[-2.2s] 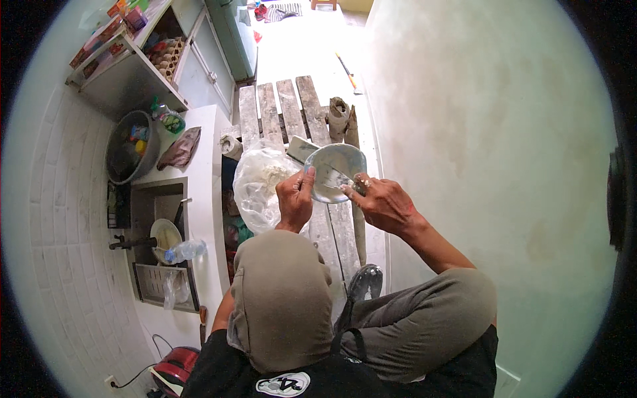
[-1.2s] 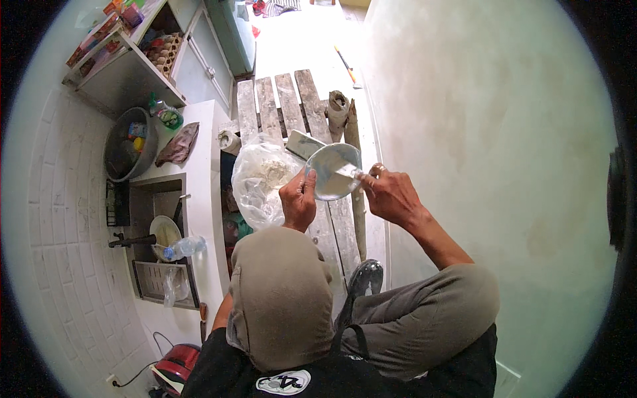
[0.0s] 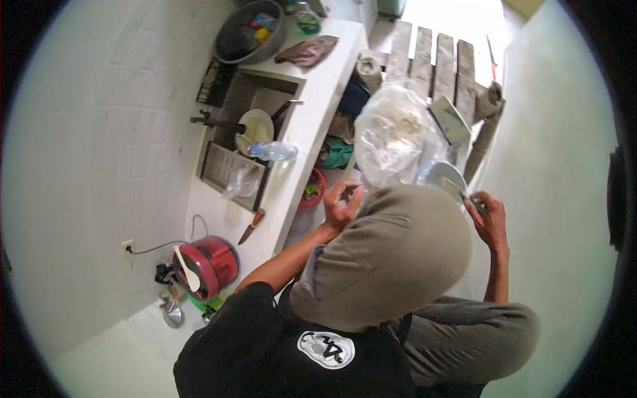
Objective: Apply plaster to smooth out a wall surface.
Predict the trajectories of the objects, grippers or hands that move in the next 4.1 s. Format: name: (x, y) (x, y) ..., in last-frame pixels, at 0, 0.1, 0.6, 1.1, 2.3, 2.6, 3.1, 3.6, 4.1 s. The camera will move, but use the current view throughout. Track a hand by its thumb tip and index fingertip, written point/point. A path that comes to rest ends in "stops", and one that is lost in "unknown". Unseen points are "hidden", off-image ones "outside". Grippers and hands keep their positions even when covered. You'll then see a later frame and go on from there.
putty knife: (465, 196) (458, 194) (470, 187) (477, 203) (474, 203) (468, 193) (458, 182) (459, 182) (452, 190)
rectangular plastering trowel: (450, 120) (450, 120) (450, 120) (440, 120) (454, 87) (400, 106) (383, 170) (390, 183) (404, 199)
left hand: (347, 185)/(346, 181) (327, 195)/(325, 191) (355, 153)/(355, 146) (436, 103)/(441, 94) (440, 83)/(442, 80) (374, 105)/(377, 92) (367, 162)/(370, 148) (374, 187)/(380, 170) (390, 197)/(396, 187)
right hand: (460, 198)/(467, 194) (462, 200)/(468, 196) (476, 194)/(480, 195) (483, 210)/(486, 211) (480, 209)/(482, 210) (474, 198)/(480, 196) (461, 180)/(470, 178) (465, 177)/(473, 174) (459, 189)/(465, 182)

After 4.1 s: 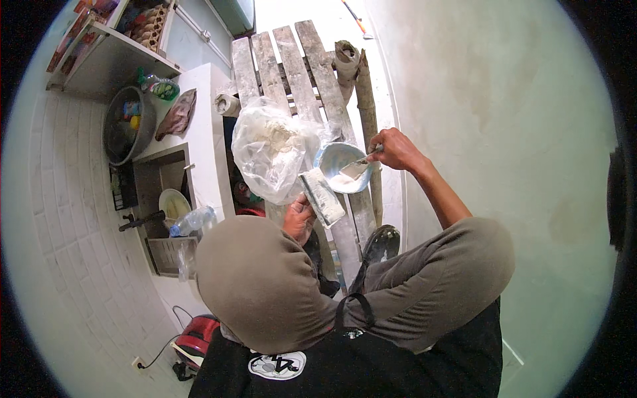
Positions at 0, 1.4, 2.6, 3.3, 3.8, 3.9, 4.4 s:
putty knife: (364, 161) (376, 160) (357, 172) (368, 168) (384, 161) (388, 162) (385, 170)
rectangular plastering trowel: (321, 196) (323, 189) (323, 196) (321, 201) (346, 162) (347, 138) (346, 122)
left hand: (311, 200)/(313, 188) (316, 198)/(311, 180) (315, 203)/(314, 191) (312, 208)/(306, 191) (342, 172)/(329, 147) (344, 151)/(328, 128) (347, 137)/(323, 119)
right hand: (370, 156)/(373, 146) (389, 152)/(390, 151) (362, 161)/(365, 159) (375, 157)/(376, 160) (407, 165)/(411, 157) (402, 180)/(411, 170) (394, 196)/(392, 189)

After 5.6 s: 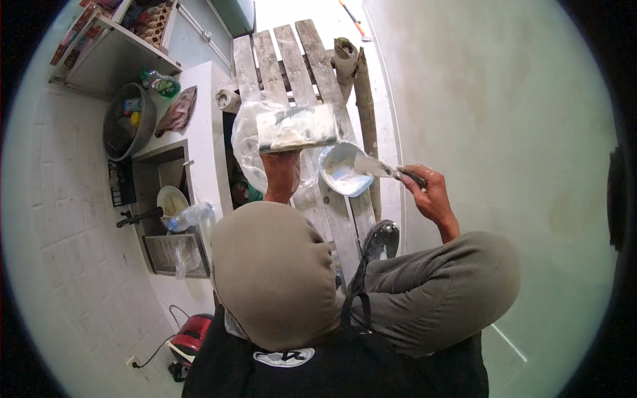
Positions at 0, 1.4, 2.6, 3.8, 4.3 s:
putty knife: (388, 171) (363, 167) (363, 190) (354, 195) (376, 183)
rectangular plastering trowel: (298, 128) (318, 155) (322, 163) (319, 160) (317, 141)
left hand: (294, 143)/(280, 123) (314, 161)/(313, 149) (319, 172)/(316, 157) (317, 172)/(311, 157) (311, 153)/(300, 136)
right hand: (404, 174)/(399, 166) (373, 167)/(370, 163) (372, 189)/(376, 188) (362, 200)/(359, 191) (385, 197)/(383, 184)

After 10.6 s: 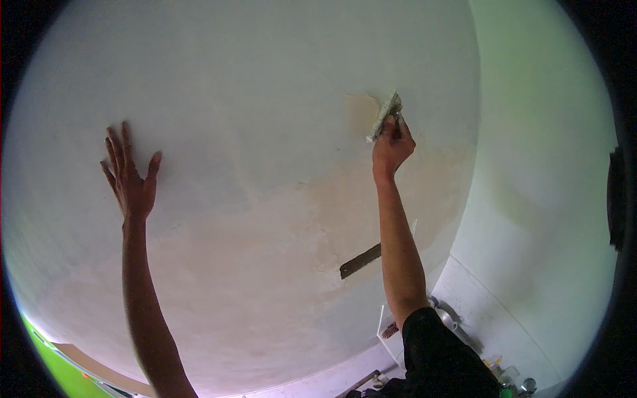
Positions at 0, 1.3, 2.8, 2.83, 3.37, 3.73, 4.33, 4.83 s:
rectangular plastering trowel: (384, 116) (358, 110) (350, 83) (347, 80) (322, 46) (247, 77) (325, 56) (310, 25)
right hand: (390, 114)/(390, 110) (363, 106)/(363, 106) (358, 82)/(362, 84) (353, 77)/(357, 80) (328, 41)/(335, 35) (265, 78)/(270, 62) (331, 47)/(337, 54) (313, 19)/(320, 24)

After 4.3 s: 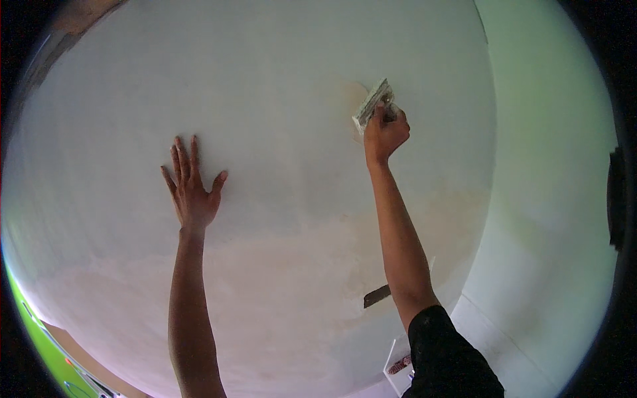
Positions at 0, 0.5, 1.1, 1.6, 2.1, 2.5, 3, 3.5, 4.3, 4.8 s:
rectangular plastering trowel: (374, 106) (365, 79) (323, 80) (319, 55) (386, 143) (351, 88) (338, 29) (309, 53) (341, 55) (354, 92)
right hand: (381, 100)/(384, 105) (369, 74)/(373, 78) (330, 78)/(336, 68) (315, 64)/(322, 50) (389, 138)/(394, 142) (358, 80)/(366, 92) (338, 24)/(351, 26) (310, 46)/(321, 41) (348, 50)/(345, 39) (360, 85)/(359, 76)

